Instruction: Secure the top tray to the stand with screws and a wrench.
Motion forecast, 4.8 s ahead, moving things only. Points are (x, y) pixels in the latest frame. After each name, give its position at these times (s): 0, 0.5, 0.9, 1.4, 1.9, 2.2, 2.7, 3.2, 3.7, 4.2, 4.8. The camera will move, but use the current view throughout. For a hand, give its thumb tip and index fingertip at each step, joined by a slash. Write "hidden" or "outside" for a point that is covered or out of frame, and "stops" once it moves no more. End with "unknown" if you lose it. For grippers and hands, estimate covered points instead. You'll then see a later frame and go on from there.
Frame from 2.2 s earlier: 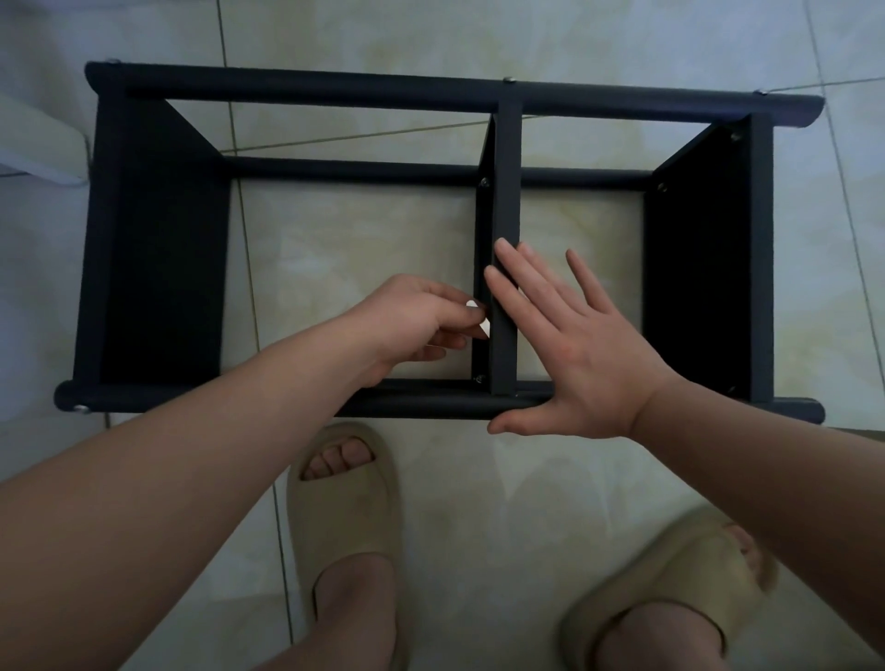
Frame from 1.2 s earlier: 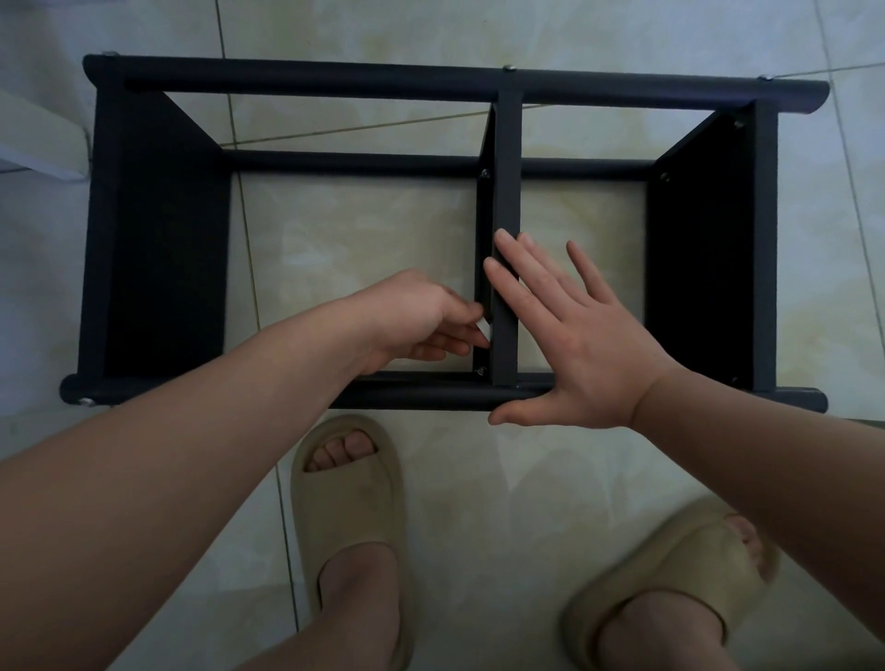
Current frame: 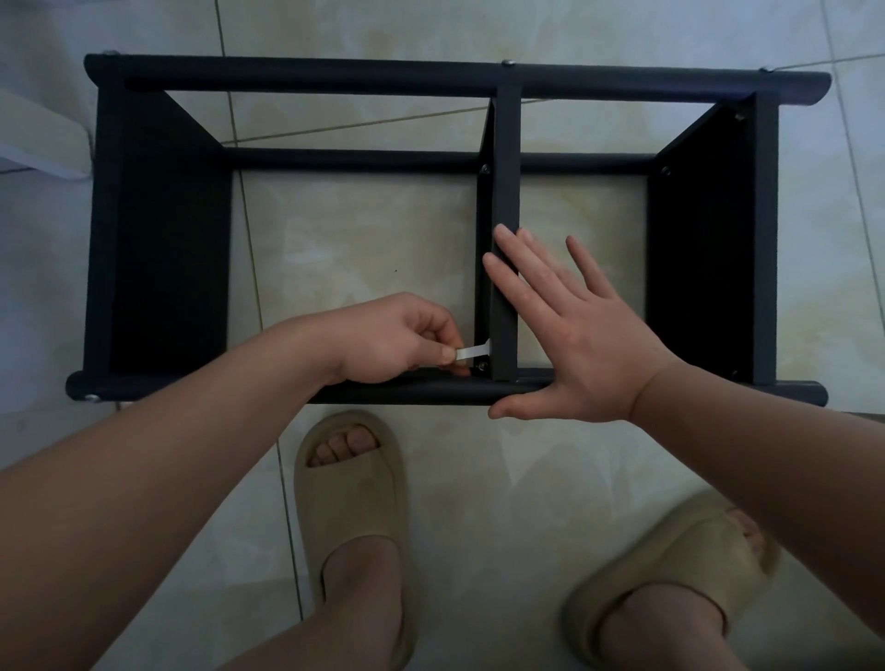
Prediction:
small silver wrench: (470, 353) (464, 348) (478, 337) (474, 303) (478, 317) (482, 315) (480, 327) (472, 340) (473, 353) (467, 351) (477, 330)
left hand: (452, 357)/(460, 367) (447, 346)/(454, 354) (470, 327)/(479, 325) (468, 283)/(472, 290) (475, 294)/(482, 308) (483, 295)/(488, 309) (476, 308)/(483, 324) (456, 332)/(466, 346) (452, 357)/(459, 364) (449, 356)/(459, 361) (475, 312)/(479, 317)

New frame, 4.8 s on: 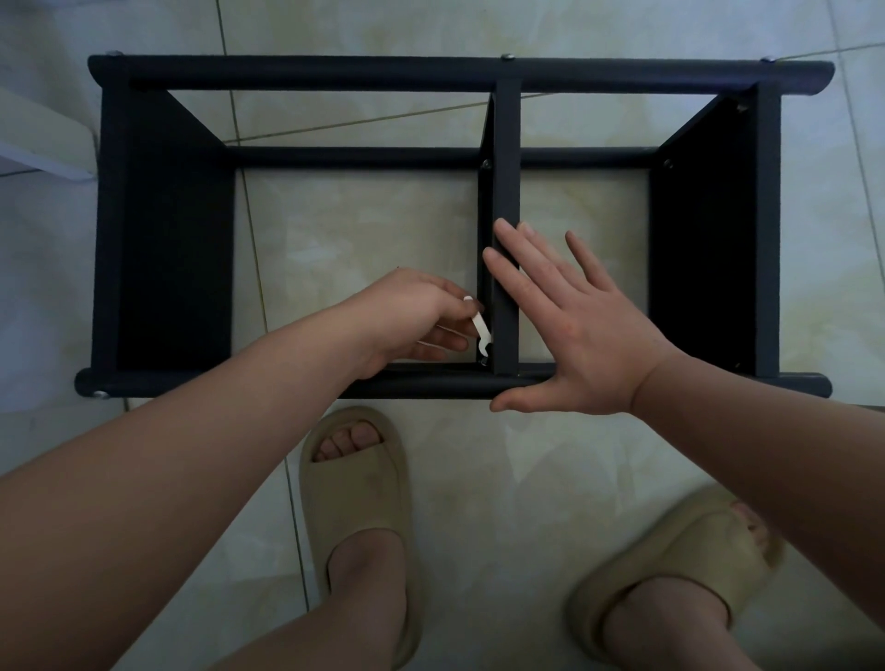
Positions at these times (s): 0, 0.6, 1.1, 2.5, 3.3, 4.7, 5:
small silver wrench: (478, 325) (482, 302) (483, 311) (472, 343) (466, 332) (436, 12) (424, 253)
black three-tier tray stand: (495, 227) (495, 226) (495, 226) (495, 226) (495, 226) (500, 242) (508, 411)
left hand: (476, 307)/(480, 312) (471, 283)/(482, 291) (480, 293)/(486, 306) (454, 342)/(465, 352) (446, 338)/(456, 343) outside/(380, 16) (351, 258)/(352, 261)
right hand: (486, 398)/(494, 250) (485, 399)/(493, 250) (486, 399)/(495, 250) (485, 397)/(495, 248) (485, 399)/(493, 250) (628, 96)/(634, 70) (663, 401)/(658, 343)

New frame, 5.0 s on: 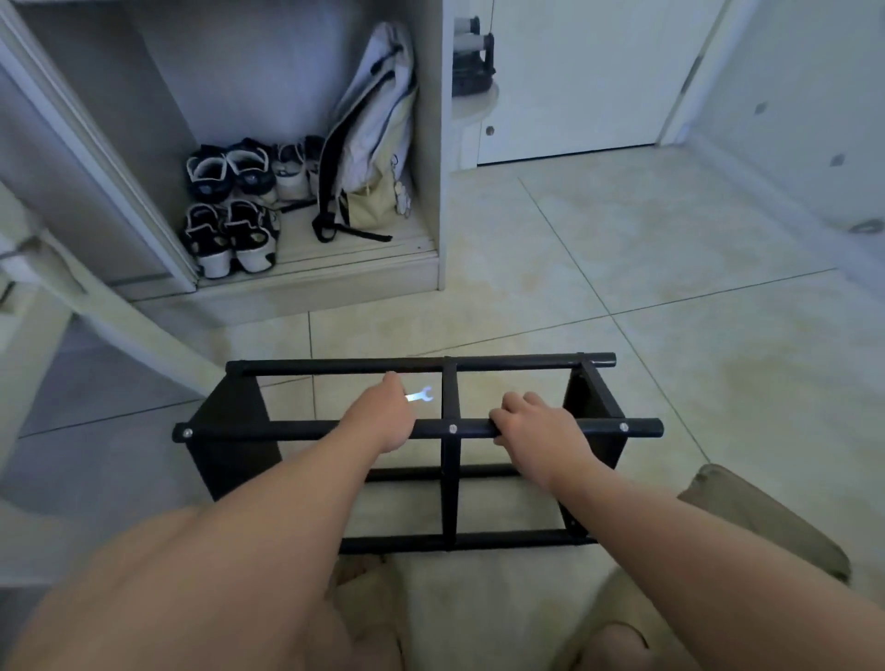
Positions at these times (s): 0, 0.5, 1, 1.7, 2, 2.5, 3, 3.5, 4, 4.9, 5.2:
small silver wrench: (418, 396) (439, 511) (440, 546) (444, 549) (434, 525) (461, 531) (463, 514) (464, 522) (465, 527) (465, 537) (466, 534)
black three-tier tray stand: (449, 445) (469, 523) (471, 555) (470, 533) (467, 528) stops
left hand: (397, 398)/(396, 401) (416, 515)/(418, 516) (419, 552)/(418, 549) (411, 548)/(413, 556) (415, 515)/(417, 528) (455, 525)/(462, 531) (461, 501)/(464, 508) (464, 511)/(463, 511) (456, 507)/(464, 514) (457, 518)/(463, 524) (457, 516)/(464, 521)
right hand: (494, 431)/(493, 417) (527, 561)/(530, 535) (511, 622)/(508, 530) (476, 606)/(481, 473) stops

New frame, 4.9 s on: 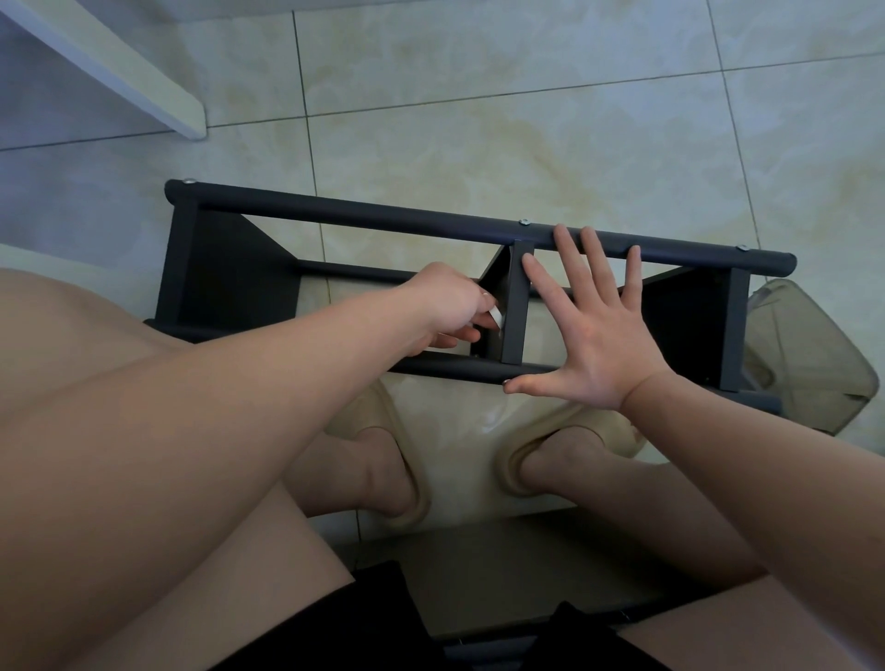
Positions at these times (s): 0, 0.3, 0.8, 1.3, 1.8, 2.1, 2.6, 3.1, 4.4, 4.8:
small silver wrench: (495, 315) (497, 313) (494, 322) (487, 333) (487, 342) (480, 332) (487, 313) (492, 299) (494, 305) (496, 312)
left hand: (488, 295)/(494, 303) (489, 293)/(496, 299) (482, 303)/(491, 312) (469, 324)/(481, 339) (468, 341)/(477, 347) (460, 323)/(475, 329) (467, 300)/(484, 314) (496, 284)/(492, 286) (484, 285)/(497, 295) (484, 291)/(496, 302)

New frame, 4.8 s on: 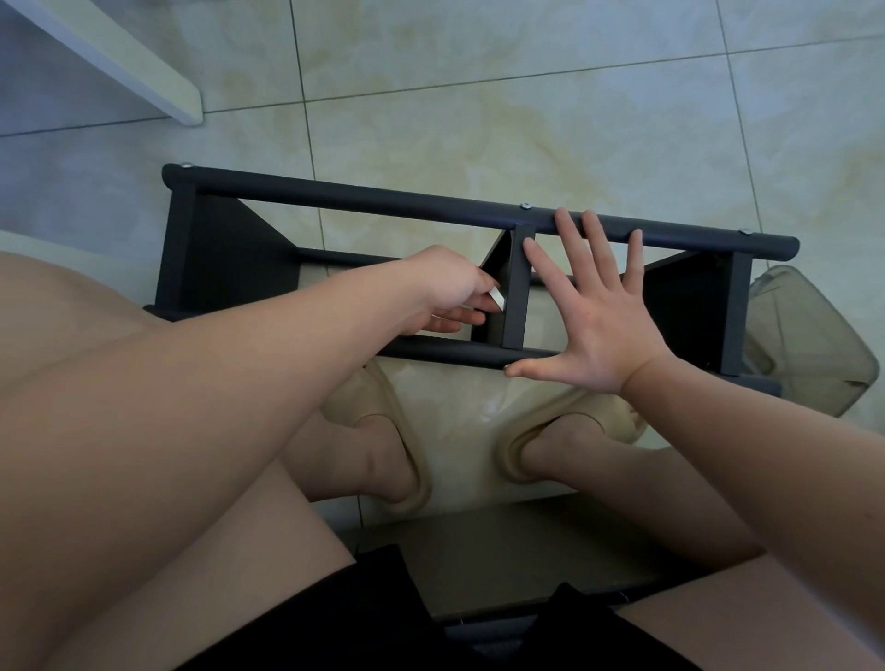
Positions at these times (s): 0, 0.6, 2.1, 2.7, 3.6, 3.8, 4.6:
left hand: (485, 276)/(497, 287) (481, 286)/(489, 301) (484, 305)/(492, 310) (484, 266)/(485, 270) (487, 272)/(495, 282) (486, 278)/(494, 286) (477, 290)/(488, 301)

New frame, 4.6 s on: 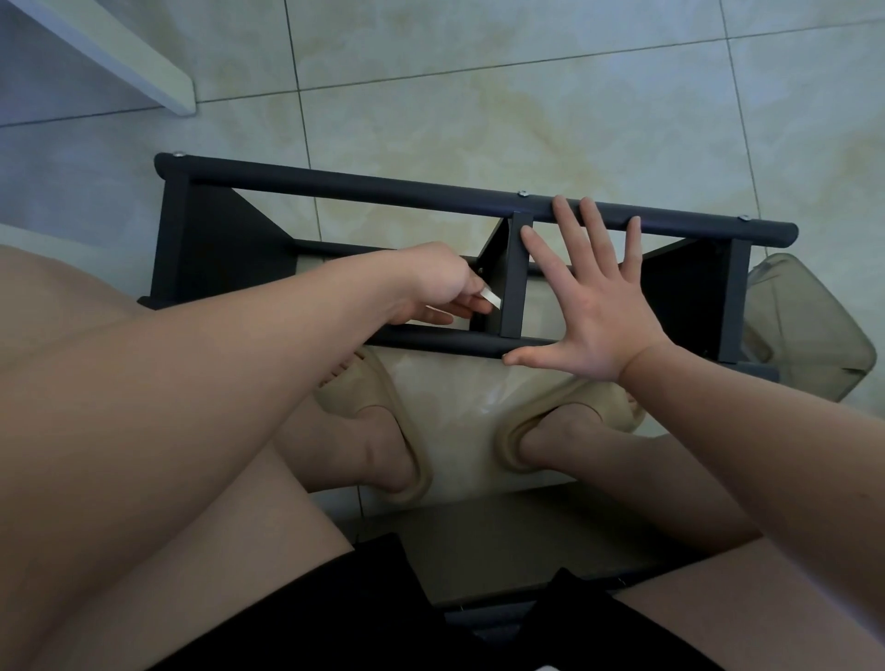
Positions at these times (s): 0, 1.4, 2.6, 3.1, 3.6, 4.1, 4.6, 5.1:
small silver wrench: (489, 296) (487, 310) (495, 275) (492, 287) (494, 291) (491, 294) (487, 300) (485, 317)
left hand: (475, 280)/(486, 291) (474, 298)/(487, 304) (483, 258)/(493, 268) (485, 269)/(491, 278) (485, 274)/(496, 283) (478, 279)/(488, 291) (470, 291)/(484, 308) (465, 319)/(476, 325)

